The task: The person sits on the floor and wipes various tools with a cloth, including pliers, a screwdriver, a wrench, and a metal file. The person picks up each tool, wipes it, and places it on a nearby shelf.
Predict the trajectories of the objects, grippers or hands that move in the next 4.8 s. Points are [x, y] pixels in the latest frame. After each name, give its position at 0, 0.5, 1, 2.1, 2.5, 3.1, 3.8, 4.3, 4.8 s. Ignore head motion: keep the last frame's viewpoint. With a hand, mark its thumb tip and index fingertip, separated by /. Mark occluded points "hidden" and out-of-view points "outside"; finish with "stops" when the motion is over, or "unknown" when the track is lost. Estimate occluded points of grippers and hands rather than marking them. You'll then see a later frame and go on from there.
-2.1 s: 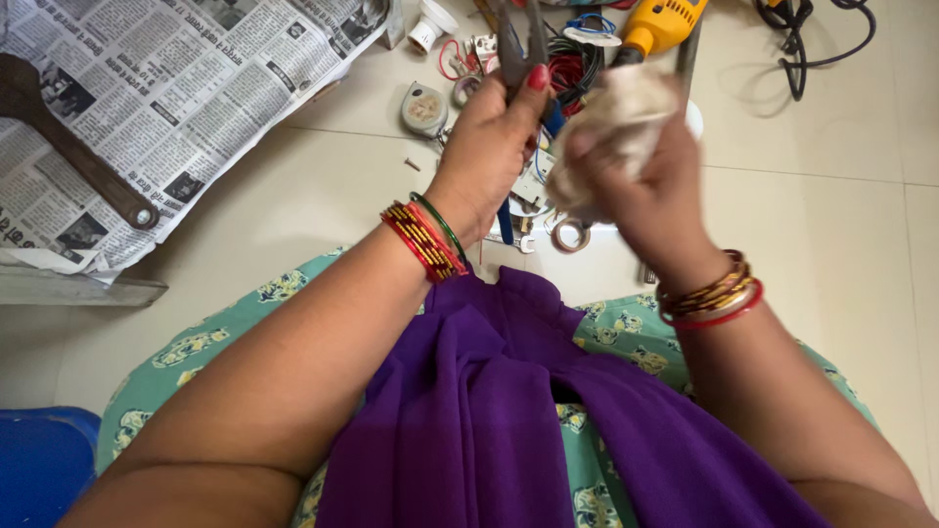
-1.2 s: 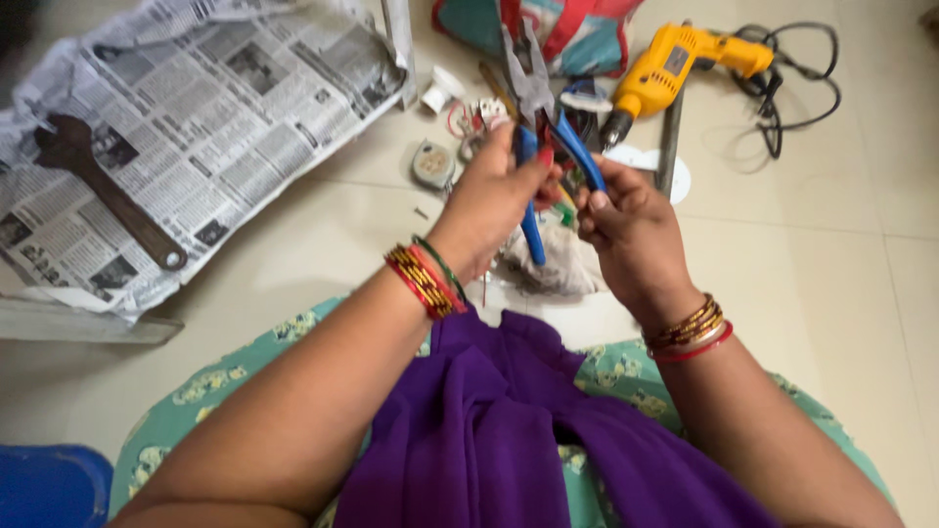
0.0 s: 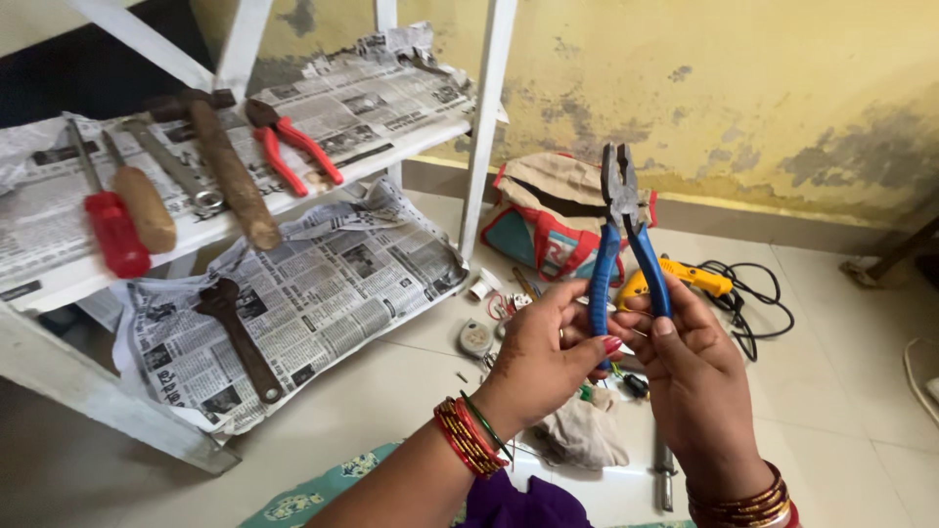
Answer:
blue-handled pliers: [625, 227] [542, 144] [383, 111] [354, 124] [351, 125] [359, 154] [359, 154] hidden hidden
beige wiping cloth: [581, 430] [581, 430] [581, 430] [581, 430] [581, 430] [581, 430] [581, 430] [578, 422] [625, 385]
left hand: [610, 340]/[607, 280] [537, 255]/[528, 207] [411, 195]/[397, 165] [403, 212]/[384, 180] [398, 210]/[379, 180] [500, 246]/[477, 200] [601, 347]/[600, 311] [574, 370]/[572, 341] [557, 385]/[556, 364]
right hand: [661, 323]/[654, 280] [569, 250]/[568, 197] [439, 164]/[437, 134] [419, 142]/[420, 139] [426, 153]/[426, 141] [507, 213]/[512, 180] [707, 366]/[712, 338] [596, 456]/[587, 416] [634, 401]/[634, 372]

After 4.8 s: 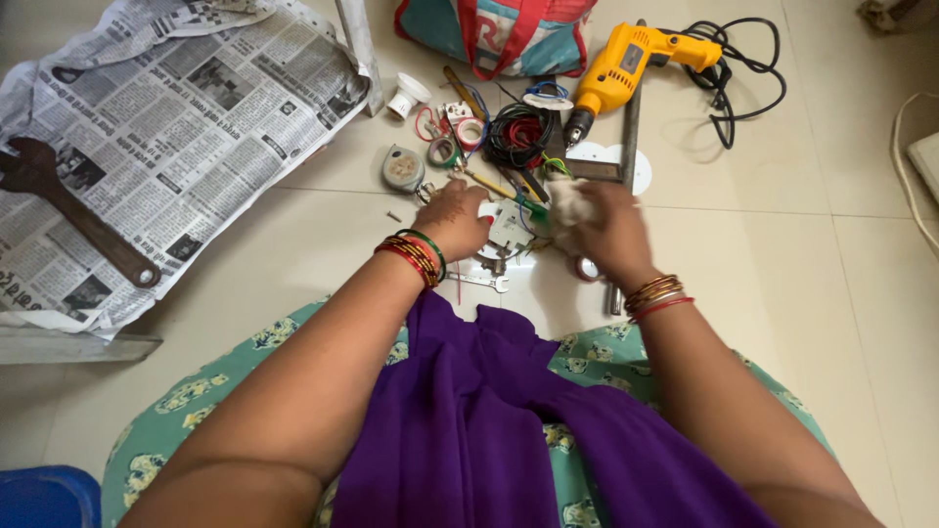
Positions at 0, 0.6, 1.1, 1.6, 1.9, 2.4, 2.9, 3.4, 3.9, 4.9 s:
beige wiping cloth: [569, 208] [573, 236] [543, 256] [532, 206] [537, 258] [584, 185] [613, 187] [562, 226] [528, 242] [530, 230]
silver open-ended spanner: hidden [476, 215] [472, 216] [470, 223] [457, 228] [531, 198] [549, 181] [563, 187] [488, 180] [485, 190]
left hand: [482, 222]/[483, 196] [478, 260]/[479, 243] [474, 252]/[461, 249] [451, 255]/[451, 252] [462, 249]/[453, 255] [512, 206]/[522, 208] [520, 196]/[532, 202] [532, 204]/[529, 207] [496, 144]/[503, 148] [482, 144]/[492, 156]
right hand: [574, 230]/[576, 194] [585, 231]/[574, 211] [543, 265]/[534, 245] [560, 237]/[537, 204] [546, 267]/[532, 247] [577, 205]/[589, 161] [594, 190]/[610, 157] [552, 202]/[545, 199] [521, 250]/[525, 230] [537, 239]/[537, 209]

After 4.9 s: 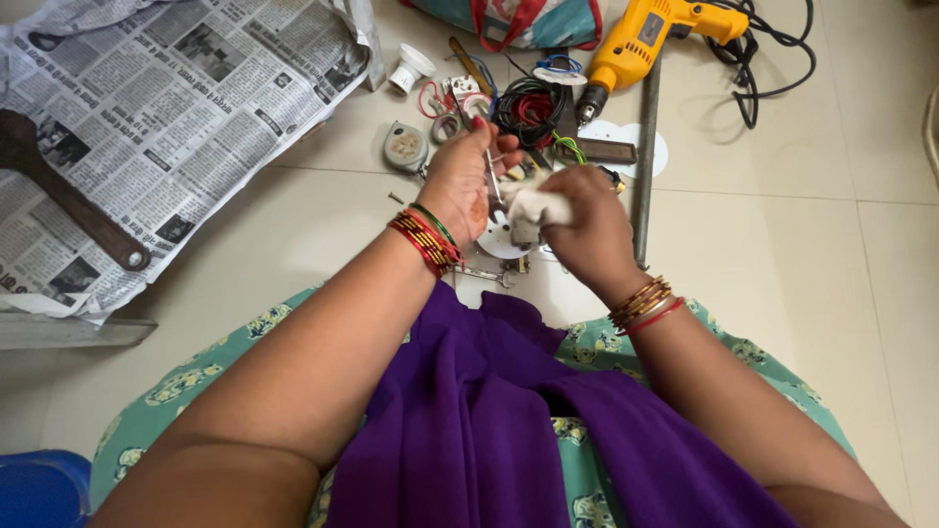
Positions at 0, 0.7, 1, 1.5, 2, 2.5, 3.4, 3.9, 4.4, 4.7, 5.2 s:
beige wiping cloth: [537, 210] [535, 188] [532, 219] [553, 249] stops
silver open-ended spanner: [490, 169] [525, 140] [486, 150] [503, 163] [521, 101] outside hidden outside outside outside outside
left hand: [487, 120]/[498, 133] [511, 115]/[525, 143] [471, 112]/[490, 122] [509, 143]/[522, 132] [529, 88]/[540, 99] outside unknown
right hand: [544, 220]/[544, 188] [528, 218]/[535, 175] [532, 233]/[535, 190] [531, 200]/[522, 190] [558, 160]/[548, 143] outside outside outside outside outside outside

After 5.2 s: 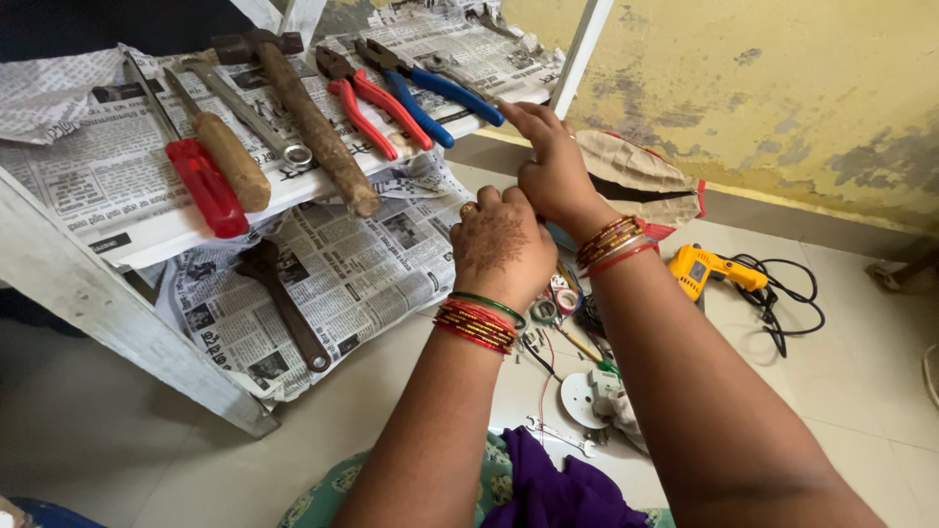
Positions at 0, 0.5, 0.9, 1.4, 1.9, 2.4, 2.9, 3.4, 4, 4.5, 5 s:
beige wiping cloth: [625, 411] [625, 411] [625, 411] [638, 411] [637, 405] [630, 411] [650, 419] [656, 357] [661, 372] [653, 370] [656, 345]
green-handled screwdriver with yellow shaft: [591, 356] [591, 356] [591, 356] [591, 356] [591, 356] [591, 356] [566, 348] [602, 368] [620, 378] [619, 382] [605, 356]
left hand: [540, 227]/[515, 209] [594, 264]/[580, 239] [642, 338]/[639, 303] [595, 368]/[593, 343] [593, 380]/[581, 358] [594, 388]/[575, 367] [604, 362]/[601, 373] [611, 382]/[611, 376] [624, 394]/[615, 395] [626, 399]/[619, 390] [614, 369]/[623, 360]
right hand: [539, 168]/[505, 107] [644, 269]/[647, 210] [723, 376]/[721, 340] [620, 425]/[629, 423] [630, 418]/[629, 399] [624, 425]/[618, 400] [628, 396]/[625, 390] [644, 399]/[629, 356] [651, 383]/[646, 353] [647, 398]/[630, 367] [664, 366]/[645, 340]

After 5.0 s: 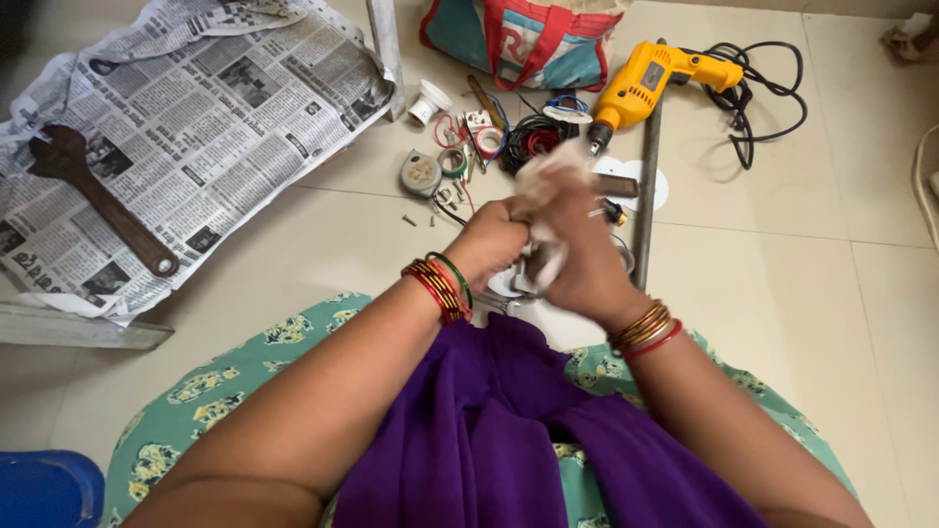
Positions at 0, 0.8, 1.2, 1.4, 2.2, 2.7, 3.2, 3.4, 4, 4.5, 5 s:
beige wiping cloth: [549, 191] [534, 229] [546, 177] [609, 176] [570, 192] [548, 280] stops
green-handled screwdriver with yellow shaft: [533, 209] [502, 165] [553, 145] [561, 176] [516, 165] [492, 127] [513, 68] [543, 53] outside hidden hidden
left hand: [532, 224]/[547, 211] [504, 184]/[516, 178] [551, 212]/[562, 187] [549, 236]/[558, 189] [518, 198]/[524, 186] [506, 162]/[510, 147] [545, 159]/[522, 95] [584, 172]/[538, 85] [488, 109]/outside unknown
right hand: [582, 213]/[556, 184] [524, 224]/[533, 186] [544, 218]/[538, 180] [601, 173]/[611, 144] [564, 228]/[580, 185] [520, 226]/[524, 185] [526, 237]/[541, 156] [545, 233]/[554, 149] [523, 200]/[510, 88] [169, 125]/outside unknown

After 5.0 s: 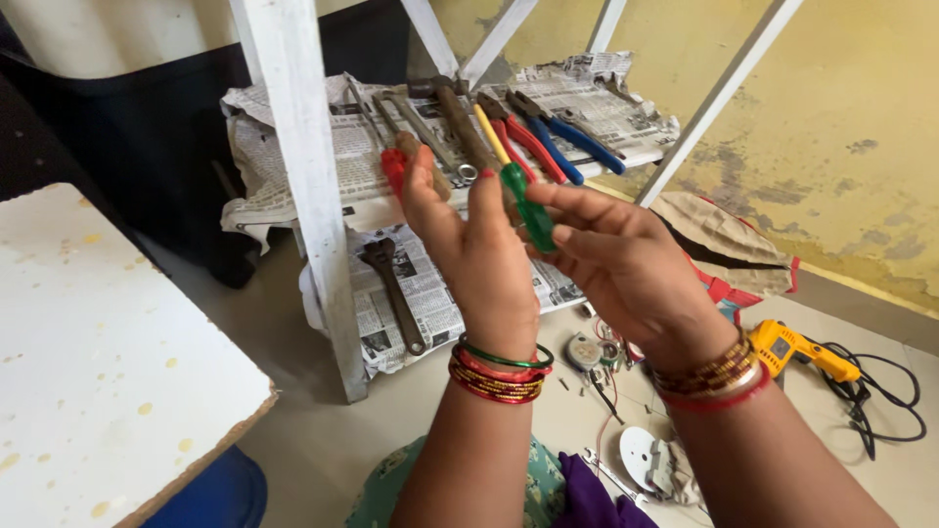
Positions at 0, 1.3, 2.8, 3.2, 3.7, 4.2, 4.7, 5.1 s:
beige wiping cloth: [675, 474] hidden [719, 440] [714, 500] [668, 460] [678, 473] [718, 456] [726, 403]
green-handled screwdriver with yellow shaft: [502, 153] [415, 139] hidden hidden hidden hidden hidden hidden
small silver spanner: hidden hidden hidden [712, 397] [712, 397] [688, 406] [718, 387] hidden
left hand: [486, 178]/[429, 149] [493, 184]/[447, 165] [701, 394]/[697, 368] [688, 400]/[680, 376] [688, 406]/[672, 382] [679, 427]/[652, 403] [694, 379]/[698, 387] [713, 402]/[723, 398]
right hand: [563, 228]/[532, 194] [469, 191]/[460, 170] [739, 448]/[748, 410] [738, 483]/[734, 484] [676, 425]/[681, 406] [681, 441]/[686, 427] [712, 423]/[709, 403] [741, 428]/[765, 397]

